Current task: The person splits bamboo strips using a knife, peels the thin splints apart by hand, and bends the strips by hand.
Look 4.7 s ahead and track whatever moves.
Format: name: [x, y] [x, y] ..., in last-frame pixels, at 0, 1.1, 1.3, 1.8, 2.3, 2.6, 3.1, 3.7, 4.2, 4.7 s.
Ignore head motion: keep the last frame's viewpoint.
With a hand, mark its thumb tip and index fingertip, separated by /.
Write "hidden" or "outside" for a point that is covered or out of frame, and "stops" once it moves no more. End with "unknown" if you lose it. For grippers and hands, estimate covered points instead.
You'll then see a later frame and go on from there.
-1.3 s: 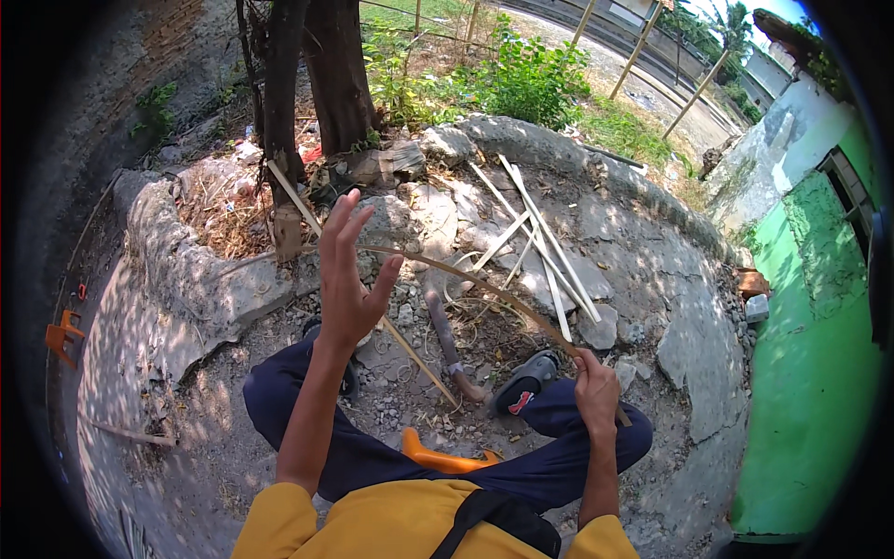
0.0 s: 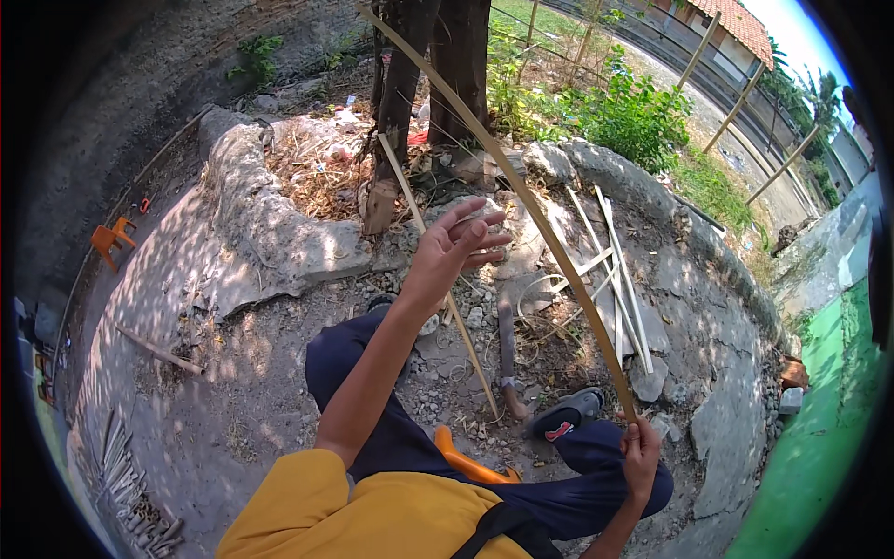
long thin bamboo strip: [532, 207] [488, 237] [503, 226] [571, 232] [616, 269] [602, 252] [608, 288] [559, 221] [594, 203] [578, 153]
large knife with wooden handle: [507, 356] [507, 356] [507, 356] [507, 356] [507, 356] [507, 356] [507, 356] [507, 348] [507, 329] [565, 348]
left hand: [482, 222]/[479, 202] [461, 219]/[473, 224] [468, 228]/[473, 237] [527, 307]/[523, 304] [540, 410]/[534, 401] [508, 327]/[506, 308] [535, 372]/[528, 376] [493, 311]/[513, 339] [510, 306]/[522, 341] [501, 267]/[517, 292]
right hand: [634, 421]/[621, 416] [615, 421]/[604, 416] [617, 422]/[607, 415] [596, 412]/[581, 406] [586, 395]/[569, 389] [587, 387]/[573, 377] [555, 341]/[545, 336] [498, 393]/[518, 383] [500, 380]/[516, 377] [574, 349]/[561, 369]

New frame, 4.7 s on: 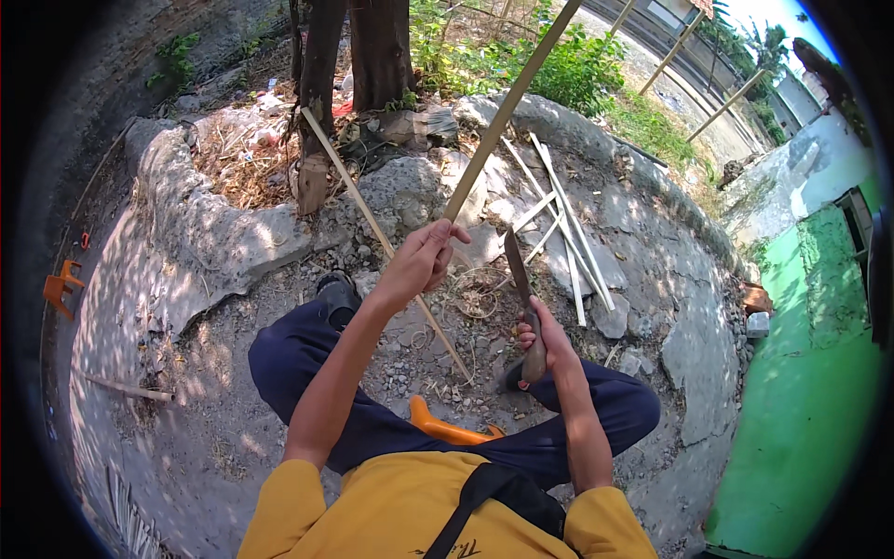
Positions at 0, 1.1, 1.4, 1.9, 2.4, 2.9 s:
long thin bamboo strip: [514, 95] [108, 263] [133, 306] [136, 315] hidden hidden
large knife with wooden handle: [525, 296] [471, 291] [465, 296] [451, 275] stops
left hand: [445, 222]/[466, 245] [196, 310]/[227, 313] [175, 337]/[195, 332] [166, 338]/[188, 326] [159, 334]/[182, 326] [161, 331]/[184, 324]
right hand: [533, 297]/[524, 318] [468, 330]/[485, 323] [469, 336]/[481, 334] [416, 146]/[418, 132] [445, 147]/[442, 133] [395, 154]/[406, 154]

